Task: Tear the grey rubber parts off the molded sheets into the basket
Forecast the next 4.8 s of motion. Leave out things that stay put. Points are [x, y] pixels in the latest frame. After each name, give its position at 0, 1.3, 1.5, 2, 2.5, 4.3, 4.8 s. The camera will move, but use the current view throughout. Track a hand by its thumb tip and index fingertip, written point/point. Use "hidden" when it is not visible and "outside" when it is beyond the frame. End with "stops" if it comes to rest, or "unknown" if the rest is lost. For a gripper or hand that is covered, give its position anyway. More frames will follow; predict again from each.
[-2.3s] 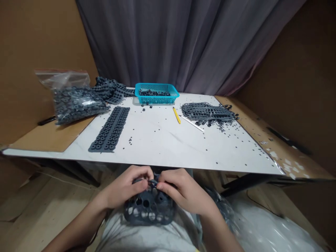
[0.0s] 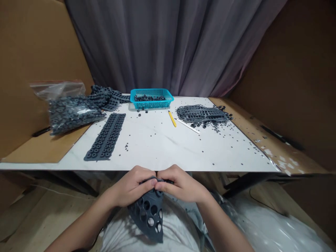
grey rubber sheet, mostly empty holes: [149, 211] [145, 182] [133, 194] [141, 204] [142, 197] [138, 188] [149, 195]
handful of small grey rubber rings: hidden [161, 160] [165, 156] [157, 170] [155, 177] [163, 168] [176, 169]
left hand: [158, 180]/[147, 192] [138, 147]/[137, 159] [132, 157]/[128, 172] [137, 167]/[136, 184] [140, 166]/[137, 181] [136, 153]/[134, 168] [134, 171]/[142, 178]
right hand: [155, 188]/[164, 194] [164, 145]/[159, 157] [161, 155]/[160, 163] [144, 180]/[156, 175] [140, 188]/[157, 184] [164, 160]/[158, 177] [179, 159]/[171, 172]

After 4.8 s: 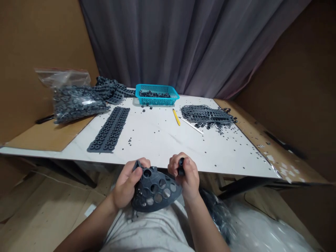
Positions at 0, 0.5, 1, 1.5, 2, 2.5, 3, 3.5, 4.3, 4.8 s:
grey rubber sheet, mostly empty holes: [154, 190] [142, 192] [144, 187] [146, 181] [143, 177] [149, 181] [147, 187] [146, 177] [148, 194] [146, 190]
handful of small grey rubber rings: [181, 167] [167, 87] hidden hidden hidden hidden hidden hidden hidden hidden
left hand: [140, 165]/[147, 173] [127, 177]/[133, 174] unknown
right hand: [185, 158]/[176, 169] [161, 86]/[162, 87] [159, 74]/[160, 70] [156, 176]/[151, 159] [154, 177]/[160, 176] [149, 193]/[162, 181] [153, 166]/[153, 178] [172, 149]/[171, 162] [149, 174]/[158, 176] [172, 153]/[169, 167]

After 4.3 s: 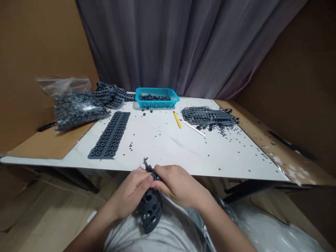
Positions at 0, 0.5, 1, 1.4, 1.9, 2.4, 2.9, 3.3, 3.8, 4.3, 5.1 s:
grey rubber sheet, mostly empty holes: [150, 204] [148, 200] [151, 207] [149, 208] [147, 179] [149, 196] [150, 206] [160, 190] [155, 197] [154, 199] [154, 194]
handful of small grey rubber rings: hidden hidden hidden hidden [167, 165] [169, 165] [172, 164] [174, 164] [171, 169] [168, 174] hidden
left hand: [152, 175]/[150, 195] [143, 168]/[140, 185] [149, 180]/[145, 197] [153, 171]/[146, 192] [140, 154]/[142, 170] [151, 175]/[146, 194] [154, 172]/[143, 189] [147, 163]/[144, 176] [151, 173]/[145, 188] [157, 169]/[150, 188] [152, 164]/[147, 185]
right hand: [151, 182]/[160, 183] [174, 159]/[171, 173] [153, 178]/[156, 177] [157, 177]/[159, 185] [174, 156]/[170, 170] [157, 169]/[155, 174] [157, 174]/[161, 185] [180, 158]/[174, 168] [155, 177]/[157, 182] [160, 173]/[162, 182] [157, 175]/[158, 180]

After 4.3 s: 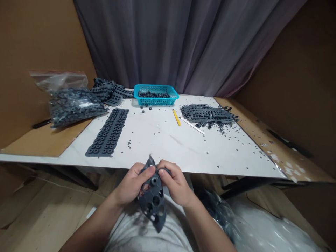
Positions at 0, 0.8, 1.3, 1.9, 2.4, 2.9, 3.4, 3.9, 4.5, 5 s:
grey rubber sheet, mostly empty holes: [153, 197] [153, 192] [156, 187] [143, 187] [127, 167] [195, 149] [230, 99] [211, 113] [219, 115] [214, 113]
handful of small grey rubber rings: [167, 172] hidden hidden [175, 118] hidden hidden hidden hidden hidden hidden
left hand: [156, 167]/[149, 186] [151, 162]/[145, 182] [155, 158]/[150, 175] [140, 152]/[141, 166] [127, 153]/[126, 160] [190, 114]/[186, 128] [212, 84]/[208, 91] [178, 125]/[177, 119] [114, 114]/[113, 113] [116, 121]/[110, 121]
right hand: [158, 170]/[160, 180] [156, 173]/[157, 177] [161, 164]/[160, 177] [173, 109]/[173, 120] [160, 82]/[162, 81] [223, 160]/[175, 150] [247, 118]/[244, 119] [233, 115]/[235, 113] [194, 112]/[196, 110] [185, 105]/[187, 106]

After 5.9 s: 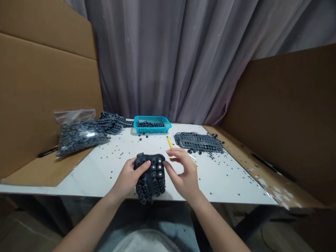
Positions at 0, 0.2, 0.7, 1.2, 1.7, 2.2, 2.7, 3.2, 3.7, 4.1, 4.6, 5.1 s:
grey rubber sheet full of molded rings: [150, 176] [153, 189] [142, 214] [136, 200] [148, 211] [149, 209] [148, 212] outside [149, 212] [145, 216] [149, 209] [153, 202]
left hand: [151, 161]/[151, 163] [154, 178]/[154, 176] [149, 221]/[148, 211] [134, 168]/[131, 184] [151, 188]/[149, 204] [150, 191]/[149, 207] [146, 182]/[147, 190] outside [154, 178]/[149, 191] [154, 182]/[149, 194] [147, 167]/[144, 176] [149, 169]/[148, 178]
right hand: [167, 162]/[167, 155] [161, 187]/[165, 182] [150, 230]/[168, 232] [170, 172]/[170, 188] [149, 203]/[156, 209] [151, 207]/[160, 224] [157, 190]/[159, 207] outside [157, 187]/[166, 192] [151, 192]/[156, 198] [158, 166]/[160, 176] [173, 163]/[167, 164]

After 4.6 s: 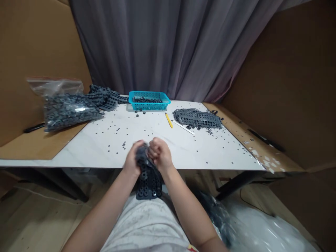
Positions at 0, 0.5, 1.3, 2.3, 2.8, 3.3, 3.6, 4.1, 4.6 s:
grey rubber sheet full of molded rings: [148, 175] [153, 169] [150, 167] [148, 172] [153, 165] [157, 163] [152, 160] [150, 169] [150, 177]
a few small grey rubber rings: hidden [170, 139] [170, 151] hidden hidden hidden hidden hidden hidden
left hand: [144, 140]/[141, 148] [147, 141]/[146, 150] [154, 152]/[150, 149] [151, 146]/[149, 150] unknown
right hand: [156, 137]/[159, 148] [172, 135]/[167, 135] [171, 141]/[168, 136] [151, 153]/[160, 162] [159, 139]/[156, 149] [177, 132]/[170, 138] [161, 143]/[158, 147] [151, 147]/[151, 156] [164, 138]/[158, 149]

